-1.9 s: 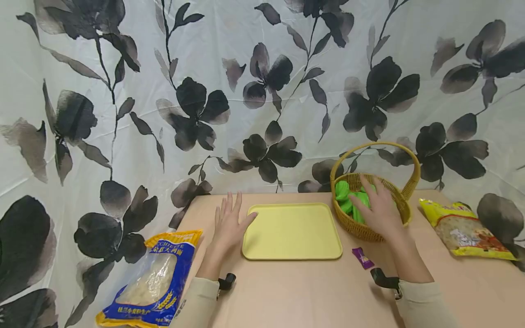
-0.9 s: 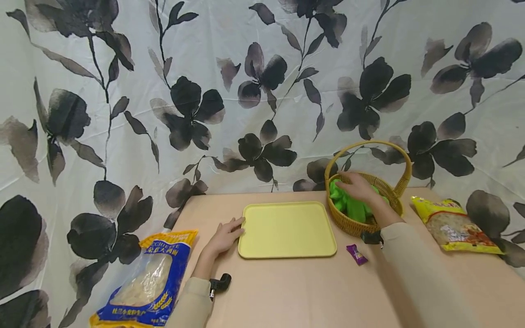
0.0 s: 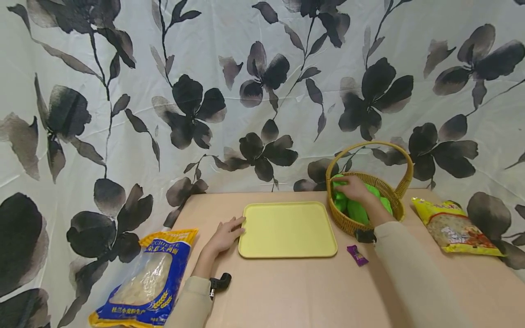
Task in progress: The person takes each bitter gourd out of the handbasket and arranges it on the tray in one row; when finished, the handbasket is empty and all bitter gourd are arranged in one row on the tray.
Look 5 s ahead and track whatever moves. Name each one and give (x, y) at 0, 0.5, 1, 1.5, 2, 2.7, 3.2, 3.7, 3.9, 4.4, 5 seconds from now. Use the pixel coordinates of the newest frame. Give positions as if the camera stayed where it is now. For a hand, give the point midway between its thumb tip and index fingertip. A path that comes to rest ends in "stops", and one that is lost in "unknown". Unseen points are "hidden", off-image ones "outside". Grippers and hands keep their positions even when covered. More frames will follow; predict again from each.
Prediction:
green bitter gourd: (338, 186) (344, 181) (349, 184) (344, 179) (315, 189) (289, 209) (270, 216) (262, 225) (259, 226) stops
right hand: (334, 184) (341, 175) (343, 181) (340, 175) (310, 186) (285, 204) (263, 212) (255, 218) (253, 219) (252, 218) (249, 217)

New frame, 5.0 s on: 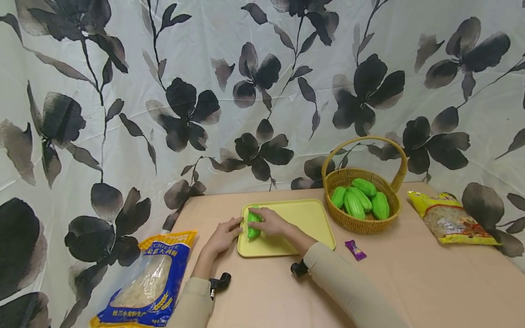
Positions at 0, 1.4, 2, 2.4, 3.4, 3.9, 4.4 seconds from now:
right hand: (246, 217) (286, 188) (326, 178) (342, 185) (348, 196) (348, 198) (352, 190)

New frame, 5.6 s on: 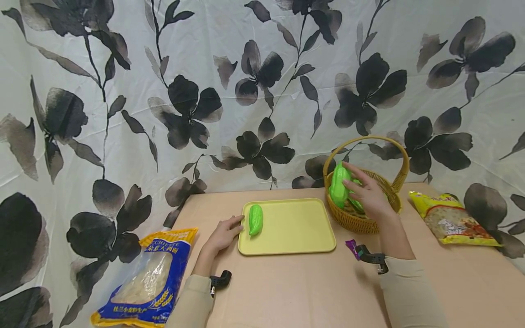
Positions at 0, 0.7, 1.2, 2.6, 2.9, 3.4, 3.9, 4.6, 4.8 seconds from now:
green bitter gourd: (340, 184) (316, 189) (298, 201) (273, 219) (270, 222) (267, 222) stops
right hand: (343, 171) (317, 180) (297, 195) (266, 211) (264, 214) (261, 215) (260, 216) (267, 212) (271, 207)

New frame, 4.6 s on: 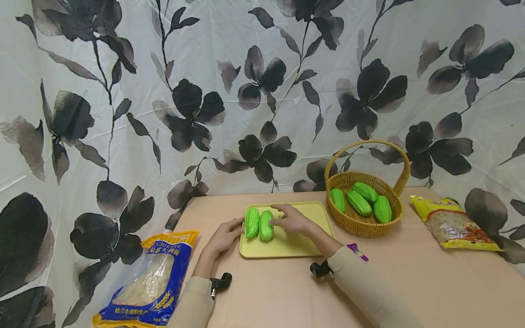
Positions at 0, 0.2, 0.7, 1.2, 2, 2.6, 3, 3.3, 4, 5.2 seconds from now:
right hand: (268, 215) (273, 210) (297, 187) (324, 175) (335, 181) (334, 189) (334, 191) (334, 193) (335, 189) (336, 187)

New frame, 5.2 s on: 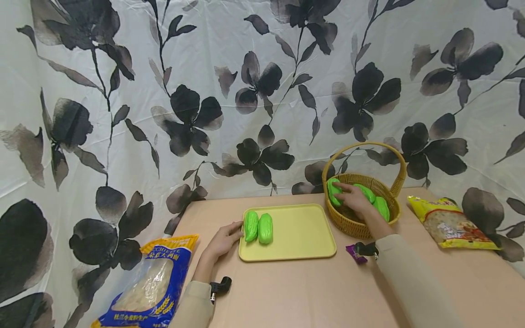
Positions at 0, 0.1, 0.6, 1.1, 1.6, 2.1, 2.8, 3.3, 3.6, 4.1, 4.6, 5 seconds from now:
green bitter gourd: (334, 191) (335, 190) (339, 180) (337, 177) (318, 182) (299, 194) (287, 207) (282, 213) (281, 217) (280, 222) stops
right hand: (334, 189) (334, 187) (340, 175) (336, 175) (317, 180) (296, 193) (283, 206) (277, 212) (276, 216) (274, 221) stops

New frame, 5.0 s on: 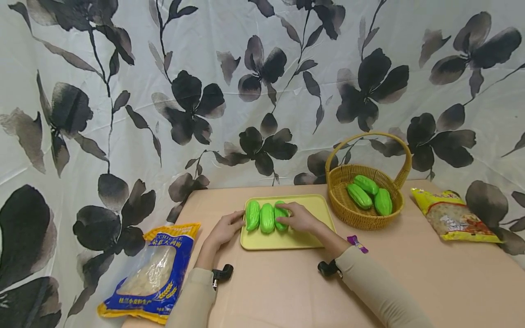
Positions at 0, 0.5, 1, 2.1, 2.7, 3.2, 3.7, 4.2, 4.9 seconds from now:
right hand: (274, 213) (274, 211) (283, 197) (335, 165) (351, 165) (353, 174) (350, 180) (350, 183) (347, 188)

